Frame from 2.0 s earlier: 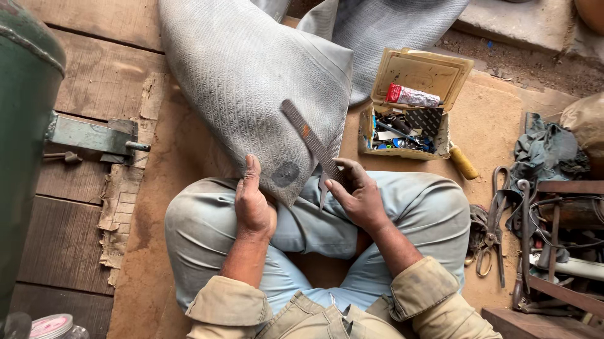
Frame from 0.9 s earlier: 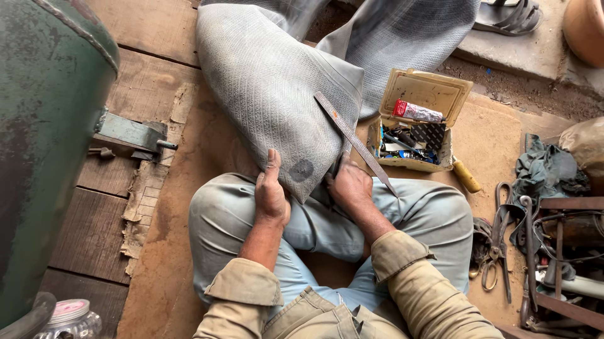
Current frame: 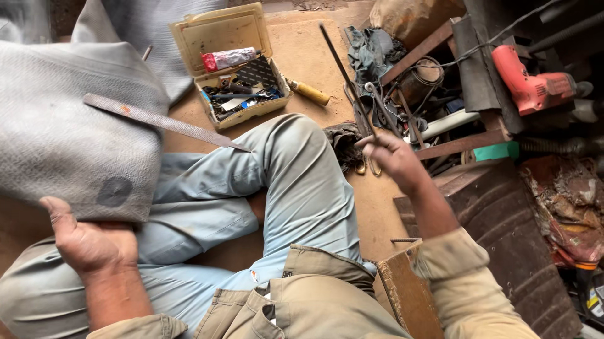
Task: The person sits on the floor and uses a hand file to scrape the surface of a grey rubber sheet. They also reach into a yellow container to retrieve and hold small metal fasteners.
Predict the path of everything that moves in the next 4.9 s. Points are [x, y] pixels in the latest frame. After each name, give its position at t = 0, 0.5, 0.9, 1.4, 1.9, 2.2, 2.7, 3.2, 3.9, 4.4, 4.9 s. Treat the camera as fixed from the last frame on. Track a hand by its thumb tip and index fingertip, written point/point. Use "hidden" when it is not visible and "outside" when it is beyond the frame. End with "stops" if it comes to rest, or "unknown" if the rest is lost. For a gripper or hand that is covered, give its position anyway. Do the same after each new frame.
flat metal file with orange spot: [160, 121] [160, 121] [157, 120] [130, 129] [133, 180] [153, 194] [73, 157] [54, 160] [95, 168] [62, 158] [67, 163]
grey rubber sheet with dark patch: [75, 122] [48, 120] [36, 119] [27, 130] [12, 134] [17, 134] [25, 136] [30, 131] [22, 138] [22, 139] [26, 136]
long dark metal file: [347, 83] [375, 134] [360, 142] stops
left hand: [43, 197]/[60, 163] [91, 197]/[107, 185] [141, 206]/[116, 190] [134, 209]/[115, 185] [127, 210]/[116, 191] [129, 210]/[122, 197] [135, 207]/[130, 199] [133, 205]/[132, 199] [137, 207]/[132, 205] [138, 207]/[138, 200] [141, 204]/[142, 199]
right hand: [365, 151]/[361, 143] [374, 147]/[390, 142] [211, 140]/[211, 117] [189, 164]/[185, 146] [188, 199]/[184, 205] [215, 212]/[198, 186] [148, 193]/[133, 166] [165, 192]/[151, 169] [166, 191]/[151, 166] [145, 189]/[127, 163] [163, 195]/[146, 170]

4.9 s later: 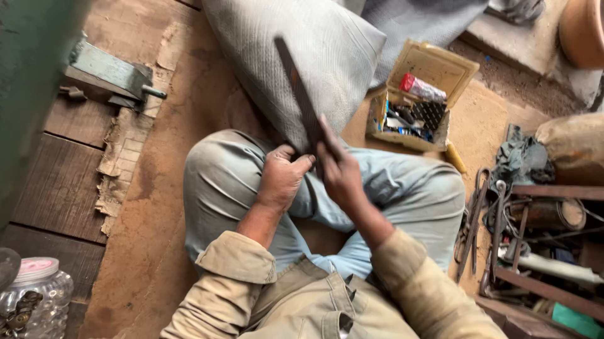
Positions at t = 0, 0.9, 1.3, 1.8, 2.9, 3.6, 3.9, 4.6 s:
flat metal file with orange spot: [301, 94] [331, 178] [329, 129] [318, 89] [314, 83] [331, 139] [321, 118] [327, 82]
right hand: [329, 161]/[331, 134] [350, 217]/[349, 190] [346, 174]/[345, 149] [336, 150]/[339, 123] [331, 146]/[336, 119] [341, 182]/[343, 157] [329, 171]/[333, 146] [333, 136]/[338, 112]

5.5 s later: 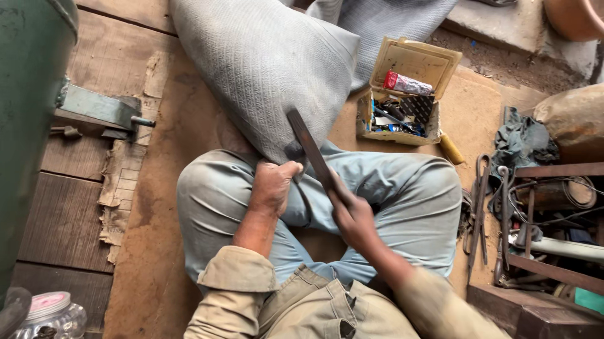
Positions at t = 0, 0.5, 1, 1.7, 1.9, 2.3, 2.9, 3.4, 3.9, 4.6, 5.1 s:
flat metal file with orange spot: [314, 155] [325, 168] [326, 168] [322, 164] [295, 100] [318, 167] [320, 165] [322, 174] [324, 169] [322, 170] [320, 174]
left hand: [301, 166]/[303, 156] [299, 166]/[302, 152] [297, 166]/[298, 150] [300, 167]/[302, 161] [300, 163]/[301, 159] [297, 164]/[299, 150] [296, 163]/[298, 151] [294, 161]/[295, 146] [296, 163]/[297, 149] [295, 163]/[295, 143] [294, 164]/[293, 142]
right hand: [332, 196]/[333, 171] [345, 210]/[343, 183] [348, 205]/[345, 178] [339, 202]/[339, 177] [316, 147]/[318, 121] [334, 207]/[335, 180] [335, 207]/[334, 180] [343, 218]/[340, 187] [345, 208]/[342, 181] stops

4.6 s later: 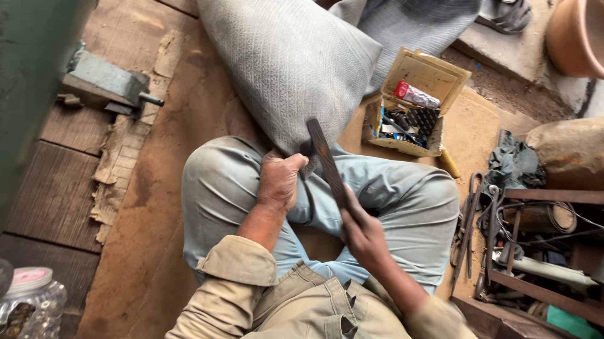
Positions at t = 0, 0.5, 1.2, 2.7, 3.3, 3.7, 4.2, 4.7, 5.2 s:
flat metal file with orange spot: [329, 168] [327, 171] [319, 160] [324, 113] [321, 111] [306, 111] [319, 142] [329, 165] [336, 168]
left hand: [304, 158]/[306, 138] [303, 158]/[304, 137] [307, 157]/[308, 141] [305, 159]/[309, 141] [306, 160]/[308, 142] [304, 158]/[308, 149] [305, 160]/[308, 155] [304, 161]/[305, 159] [302, 161]/[305, 153]
right hand: [343, 211]/[344, 183] [346, 211]/[346, 183] [334, 206]/[337, 178] [341, 163]/[342, 136] [338, 158]/[340, 131] [326, 159]/[329, 130] [333, 186]/[336, 160] [349, 205]/[348, 179] [352, 205]/[350, 177]

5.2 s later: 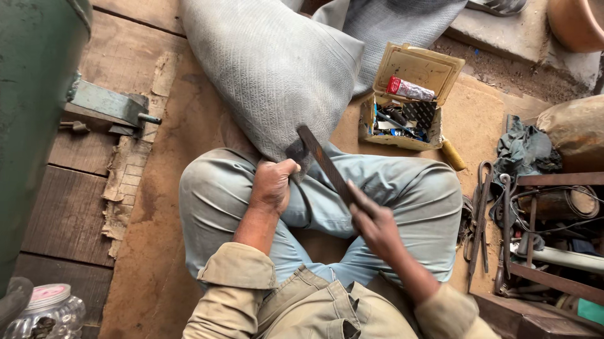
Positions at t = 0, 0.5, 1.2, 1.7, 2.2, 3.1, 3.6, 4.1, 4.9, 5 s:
flat metal file with orange spot: [329, 169] [322, 133] [319, 127] [318, 124] [315, 116] [319, 134] [326, 170] [310, 130] [320, 166] [304, 139]
grey rubber sheet with dark patch: [274, 68] [275, 68] [273, 68] [283, 68] [277, 60] [291, 71] [278, 65] [272, 68] stops
left hand: [296, 166]/[298, 157] [297, 166]/[299, 160] [281, 145]/[290, 138] [271, 138]/[286, 135] [270, 136]/[286, 137] [315, 167]/[311, 153] [305, 166]/[304, 163] stops
right hand: [348, 205]/[345, 177] [342, 171]/[341, 149] [336, 167]/[337, 141] [337, 165]/[337, 141] [334, 157]/[333, 135] [337, 175]/[337, 154] [343, 209]/[344, 181] [328, 168]/[328, 143] [334, 207]/[335, 180] [322, 183]/[324, 156]

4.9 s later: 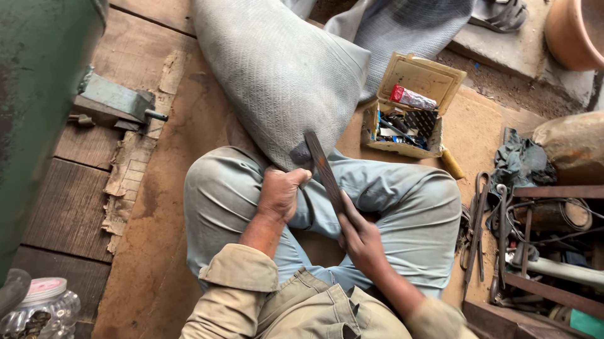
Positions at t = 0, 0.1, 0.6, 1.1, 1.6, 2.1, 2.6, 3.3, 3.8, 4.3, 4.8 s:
flat metal file with orange spot: [326, 177] [311, 150] [327, 185] [328, 175] [326, 135] [312, 107] [306, 118] [315, 110] [308, 111] [306, 133] [315, 164]
right hand: [339, 218]/[340, 191] [327, 193]/[330, 167] [341, 224]/[342, 197] [343, 212]/[343, 188] [340, 178]/[343, 150] [327, 156]/[332, 131] [319, 163]/[323, 136] [327, 164]/[332, 138] [320, 158]/[325, 132] [324, 183]/[326, 157] [331, 207]/[332, 180]

